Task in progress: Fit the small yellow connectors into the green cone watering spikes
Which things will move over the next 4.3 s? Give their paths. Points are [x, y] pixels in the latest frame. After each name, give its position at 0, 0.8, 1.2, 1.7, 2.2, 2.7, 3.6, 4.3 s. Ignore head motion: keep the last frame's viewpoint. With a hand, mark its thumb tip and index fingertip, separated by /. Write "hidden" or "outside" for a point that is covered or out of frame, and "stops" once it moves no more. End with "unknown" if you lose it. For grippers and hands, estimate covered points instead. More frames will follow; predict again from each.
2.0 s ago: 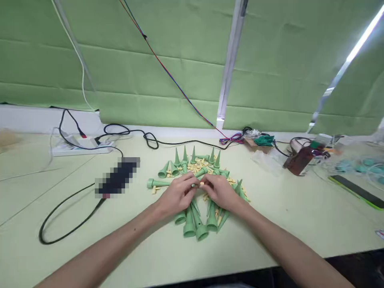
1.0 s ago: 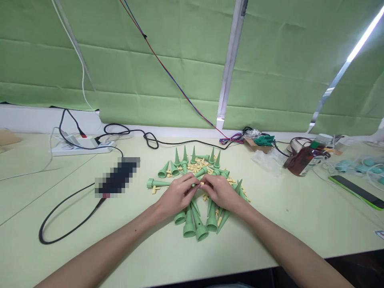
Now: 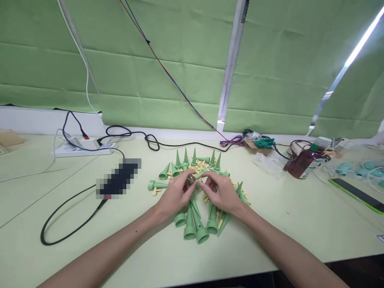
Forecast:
green cone watering spike: [197, 180] [207, 174] [230, 158] [224, 165] stops
left hand: [196, 183]/[198, 175] [200, 192]/[201, 175] [198, 188]/[202, 180] [199, 190]/[203, 184] [199, 189]/[203, 185] [200, 187]/[202, 185] [192, 176]/[193, 181] [195, 186]/[190, 189]
right hand: [202, 184]/[199, 180] [212, 175]/[209, 177] [232, 150]/[236, 157] [225, 156]/[230, 165] [224, 160]/[228, 168] [230, 154]/[233, 165] [233, 165]/[236, 178] [231, 166]/[239, 180]

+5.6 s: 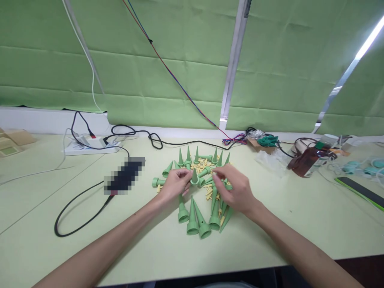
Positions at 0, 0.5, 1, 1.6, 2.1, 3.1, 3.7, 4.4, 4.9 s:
green cone watering spike: [195, 178] [201, 179] [201, 184] [197, 174] [190, 170] [193, 174] [194, 174] [193, 174] [191, 172]
left hand: [197, 170]/[192, 182] [201, 173]/[201, 182] [207, 188]/[204, 191] [200, 174]/[199, 173] [192, 165]/[190, 166] [196, 174]/[195, 175] [197, 175]/[196, 176] [197, 174]/[195, 175] [195, 169]/[193, 171]
right hand: [215, 179]/[211, 176] [200, 171]/[207, 179] [200, 181]/[210, 186] [206, 174]/[212, 183] [202, 190]/[208, 195] [206, 191]/[206, 192] [204, 193]/[206, 193] [205, 193]/[204, 192] [203, 187]/[202, 190]

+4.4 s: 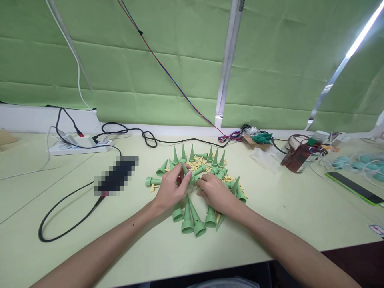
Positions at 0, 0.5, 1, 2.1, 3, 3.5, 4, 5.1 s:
green cone watering spike: [187, 173] [185, 171] [188, 174] [191, 178] stops
left hand: [191, 173]/[190, 174] [190, 168]/[188, 170] [192, 171]/[187, 178] [197, 180]/[197, 176] [195, 179]/[197, 181] [195, 178]/[194, 181] [197, 180]/[193, 184] [196, 174]/[187, 179]
right hand: [200, 191]/[199, 190] [198, 186]/[197, 189] [200, 178]/[198, 180] [203, 174]/[198, 175] [199, 177]/[198, 181] [202, 174]/[202, 179] [203, 172]/[203, 179] [202, 176]/[202, 184]

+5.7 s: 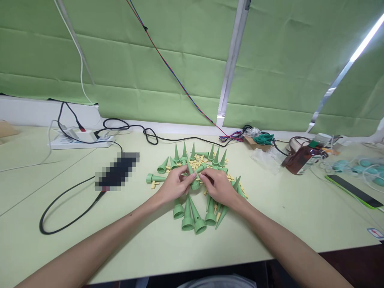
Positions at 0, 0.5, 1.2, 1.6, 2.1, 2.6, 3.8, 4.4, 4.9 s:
left hand: [200, 174]/[190, 179] [201, 175]/[196, 178] [199, 178]/[199, 182] [197, 182]/[203, 179] [193, 171]/[192, 169] [197, 170]/[191, 186] [202, 182]/[197, 176] [190, 181]/[201, 177] [193, 168]/[189, 181]
right hand: [202, 176]/[202, 183] [202, 175]/[202, 183] [202, 174]/[202, 182] [203, 172]/[204, 181] [206, 168]/[205, 176] [207, 168]/[205, 174] [207, 169]/[208, 178] [206, 171]/[208, 180] [208, 169]/[207, 176]

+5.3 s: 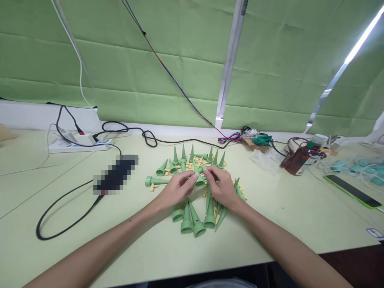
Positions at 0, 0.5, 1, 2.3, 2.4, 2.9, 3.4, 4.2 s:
left hand: [199, 176]/[192, 188] [201, 182]/[194, 185] [195, 184]/[202, 179] [195, 174]/[189, 188] [195, 173]/[190, 189] [200, 178]/[188, 185] [194, 180]/[198, 177] [189, 179]/[191, 171]

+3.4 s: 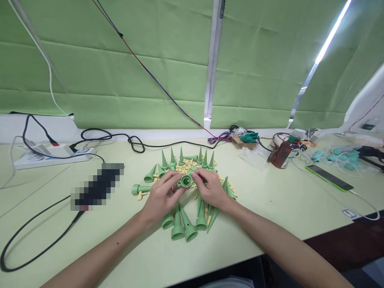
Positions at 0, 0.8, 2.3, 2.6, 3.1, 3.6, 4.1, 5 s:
left hand: [183, 185]/[187, 181] [178, 184]/[180, 176] [186, 186]/[186, 183] [185, 187]/[190, 182] [184, 187]/[189, 182] [181, 188]/[190, 182] [180, 178]/[177, 194] [187, 185]/[188, 184]

